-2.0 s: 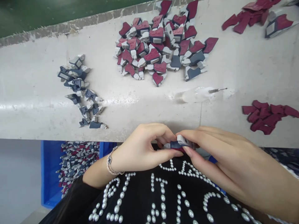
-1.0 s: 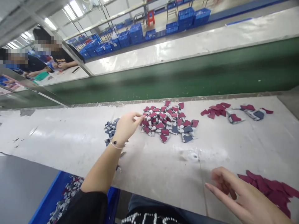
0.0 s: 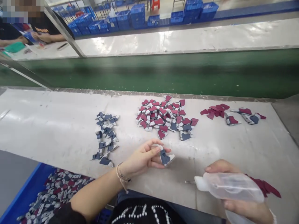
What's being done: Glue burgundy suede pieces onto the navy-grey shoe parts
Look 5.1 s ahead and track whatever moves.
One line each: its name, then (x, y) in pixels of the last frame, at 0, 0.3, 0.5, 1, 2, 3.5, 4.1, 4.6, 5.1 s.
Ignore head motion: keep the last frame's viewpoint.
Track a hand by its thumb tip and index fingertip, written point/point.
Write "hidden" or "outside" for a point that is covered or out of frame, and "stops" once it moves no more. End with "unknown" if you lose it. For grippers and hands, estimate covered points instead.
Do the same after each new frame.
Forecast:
translucent glue bottle: (229, 187) (211, 169) (203, 172) (188, 165) (183, 164) (194, 176) (191, 170) (195, 171) hidden
left hand: (162, 146)/(162, 145) (171, 168)/(167, 147) (170, 167)/(166, 152) (168, 167)/(167, 153) (168, 167)/(167, 153) (168, 169)/(168, 154) (168, 171)/(169, 156) (168, 171)/(169, 156) (172, 170)/(168, 156)
right hand: (220, 198)/(207, 174) (198, 172)/(192, 159) (184, 169)/(187, 158) (171, 159)/(175, 156) (168, 160)/(170, 157) (176, 169)/(182, 171) (173, 166)/(176, 164) (176, 170)/(179, 162) unknown

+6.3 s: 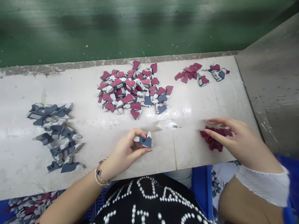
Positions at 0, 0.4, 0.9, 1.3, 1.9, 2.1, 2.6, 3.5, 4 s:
navy-grey shoe part: (145, 141) (145, 139) (144, 142) (148, 144) (150, 150) (151, 152) (149, 157) (148, 157) (153, 162)
burgundy suede piece: hidden (204, 126) (160, 161) (151, 152) (152, 155) (152, 157) (152, 163) (150, 162) (153, 168)
left hand: (151, 149)/(145, 139) (151, 146)/(145, 136) (150, 149)/(142, 142) (155, 150)/(148, 145) (158, 161)/(152, 152) (159, 165)/(152, 157) (159, 166)/(151, 161) (156, 168)/(146, 164) (157, 178)/(150, 170)

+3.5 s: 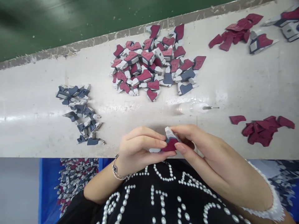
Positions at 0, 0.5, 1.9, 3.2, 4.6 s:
navy-grey shoe part: (167, 141) (173, 146) (173, 150) (170, 146) (173, 159)
burgundy suede piece: (170, 146) (173, 153) (174, 157) (167, 151) hidden
left hand: (176, 153)/(165, 147) (177, 164)/(169, 154) (175, 169)/(168, 157) (168, 152)/(168, 142) (176, 167)/(168, 159)
right hand: (177, 140)/(169, 140) (179, 146)/(181, 154) (177, 149)/(177, 158) (172, 149)/(178, 158) (174, 160)/(183, 172)

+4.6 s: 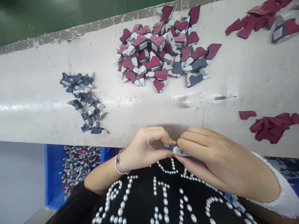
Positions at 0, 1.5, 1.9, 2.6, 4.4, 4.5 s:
navy-grey shoe part: (178, 150) (176, 153) (175, 143) (166, 136) hidden hidden
left hand: (181, 158)/(172, 149) (181, 160)/(177, 151) (176, 151)/(175, 141) (165, 140)/(163, 131) (112, 109)/(120, 97) (116, 110)/(123, 97)
right hand: (180, 151)/(188, 162) (186, 152)/(189, 166) (184, 146)/(183, 151) (172, 144)/(180, 149) unknown

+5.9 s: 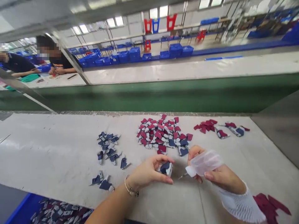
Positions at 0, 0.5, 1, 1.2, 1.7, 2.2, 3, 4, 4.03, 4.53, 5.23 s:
navy-grey shoe part: (166, 168) (166, 166) (171, 167) (169, 170) (171, 174) (171, 174) (171, 175) (172, 176) (172, 176) (174, 179) (169, 177)
translucent glue bottle: (205, 164) (202, 168) (209, 166) (206, 165) (199, 178) (194, 176) (192, 181) (202, 186) (201, 186) (197, 183) (205, 174)
left hand: (175, 187)/(173, 162) (176, 175)/(168, 165) (171, 163)/(171, 164) (180, 184)/(169, 165) (181, 187)/(173, 170) (179, 185)/(173, 171) (177, 186)/(172, 171) (176, 187)/(173, 172) (176, 187)/(173, 173) (177, 192)/(174, 176) (182, 197)/(167, 172)
right hand: (203, 176)/(189, 160) (199, 186)/(187, 167) (211, 182)/(193, 164) (201, 177)/(191, 161) (179, 177)/(190, 178) (176, 175)/(186, 177) (176, 179)/(184, 182) (182, 182)/(193, 188) (181, 182)/(192, 188) (178, 180)/(186, 180) (197, 175)/(202, 165)

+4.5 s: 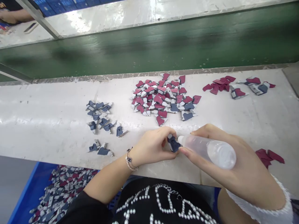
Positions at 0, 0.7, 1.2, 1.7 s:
navy-grey shoe part: (174, 143) (170, 143) (180, 149) (181, 147)
translucent glue bottle: (208, 150) (213, 137) (196, 132) (196, 132)
burgundy suede piece: hidden hidden (233, 148) (220, 149)
left hand: (177, 153)/(175, 140) (185, 162)/(167, 138) (184, 161)/(175, 149) (186, 159)/(177, 145)
right hand: (183, 147)/(193, 147) (203, 139)/(210, 128) (231, 143)/(233, 137) (219, 148)/(224, 154)

